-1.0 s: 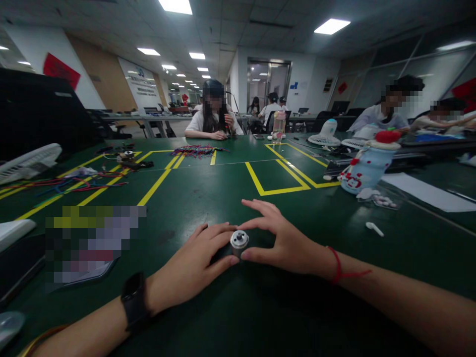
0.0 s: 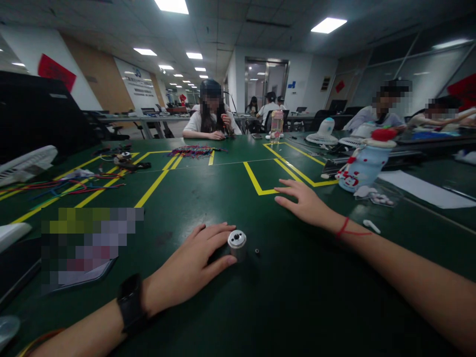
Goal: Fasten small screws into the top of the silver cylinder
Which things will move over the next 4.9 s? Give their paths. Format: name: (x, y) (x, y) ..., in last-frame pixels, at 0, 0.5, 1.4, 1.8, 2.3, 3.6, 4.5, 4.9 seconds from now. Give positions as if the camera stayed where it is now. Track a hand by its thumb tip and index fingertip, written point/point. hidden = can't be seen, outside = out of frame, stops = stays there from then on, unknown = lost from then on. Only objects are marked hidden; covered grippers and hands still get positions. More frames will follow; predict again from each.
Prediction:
small dark metal screw: (257, 251) (257, 251) (237, 233) (238, 236) (238, 236) (238, 236) (248, 232) (236, 234)
right hand: (277, 200)/(274, 191) (276, 210)/(277, 194) (239, 237)/(237, 231) (269, 201)/(263, 193) (275, 209)/(277, 196) (277, 202)/(273, 195) (250, 236)/(247, 232) (238, 237)/(235, 233)

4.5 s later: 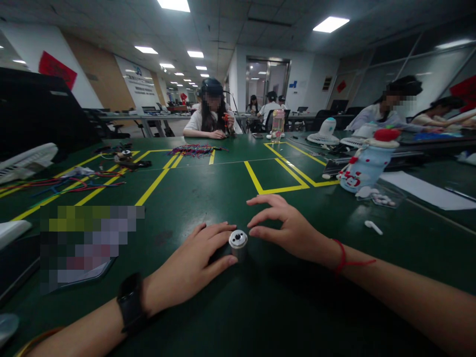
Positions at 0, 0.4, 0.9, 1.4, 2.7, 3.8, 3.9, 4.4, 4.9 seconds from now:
small dark metal screw: (248, 231) (237, 233) (239, 236) (239, 236) (239, 236) (237, 231) (237, 232) stops
right hand: (251, 236)/(248, 231) (240, 237)/(236, 232) (271, 203)/(262, 201) (280, 198)/(280, 203) (271, 207)/(267, 205) (241, 233)/(237, 229) (241, 233)/(237, 229) (277, 192)/(271, 193) (270, 213)/(268, 206)

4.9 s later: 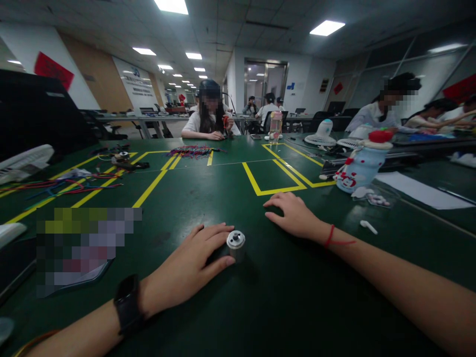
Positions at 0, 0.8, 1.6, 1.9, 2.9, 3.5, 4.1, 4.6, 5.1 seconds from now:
small dark metal screw: (236, 236) (251, 248) (253, 248) (251, 249) (236, 236) (235, 233) (253, 248) stops
right hand: (268, 213)/(265, 207) (257, 255)/(253, 251) (272, 211)/(270, 203) (254, 251)/(251, 245) (268, 216)/(267, 203) (240, 232)/(235, 229) (264, 219)/(259, 216) (274, 208)/(272, 196) (255, 247)/(251, 233)

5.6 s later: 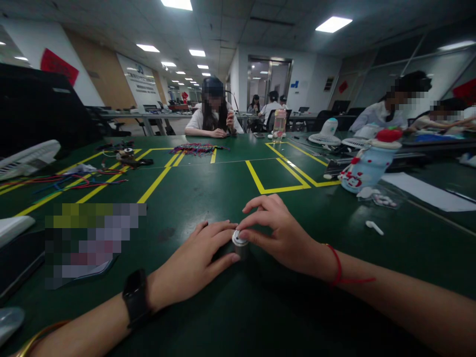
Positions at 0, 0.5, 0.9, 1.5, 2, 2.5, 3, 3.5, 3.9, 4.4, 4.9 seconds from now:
small dark metal screw: (239, 233) (241, 234) (241, 234) (252, 229) (259, 247) (259, 247) (252, 234) (239, 232) (241, 235) (241, 235) (250, 228)
right hand: (241, 236)/(238, 232) (280, 200)/(277, 190) (274, 211)/(272, 203) (256, 232)/(253, 228) (269, 222)/(263, 216) (282, 203)/(282, 199) (254, 239)/(254, 234) (243, 235)/(239, 229) (273, 202)/(264, 196) (273, 211)/(271, 205) (254, 231)/(251, 229)

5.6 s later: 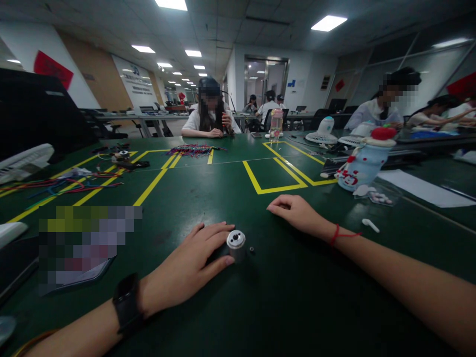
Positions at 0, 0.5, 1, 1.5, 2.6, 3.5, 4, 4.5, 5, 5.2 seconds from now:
small dark metal screw: (251, 250) (247, 234) (235, 235) (237, 236) (238, 226) (256, 250) (239, 228) (237, 237) stops
right hand: (270, 208)/(268, 211) (250, 240)/(247, 236) (239, 238)/(235, 235) (262, 223)/(254, 225) (242, 229)/(238, 227) (266, 217)/(264, 218) (244, 232)/(240, 227) (260, 205)/(259, 204) (264, 211)/(264, 214) (255, 226)/(252, 223)

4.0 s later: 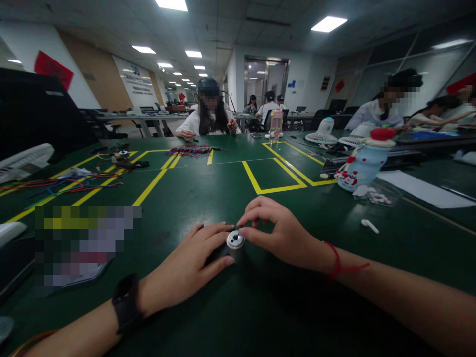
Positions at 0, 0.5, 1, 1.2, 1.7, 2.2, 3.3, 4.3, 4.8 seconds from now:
small dark metal screw: (237, 228) (235, 237) (235, 237) (235, 237) (238, 225) (251, 250) (244, 239) (234, 236) (234, 236)
right hand: (242, 232)/(238, 228) (259, 205)/(257, 204) (263, 212)/(263, 214) (254, 226)/(251, 224) (241, 228)/(240, 226) (256, 255)/(252, 250) (248, 242)/(246, 239) (263, 208)/(261, 210) (247, 240)/(240, 239)

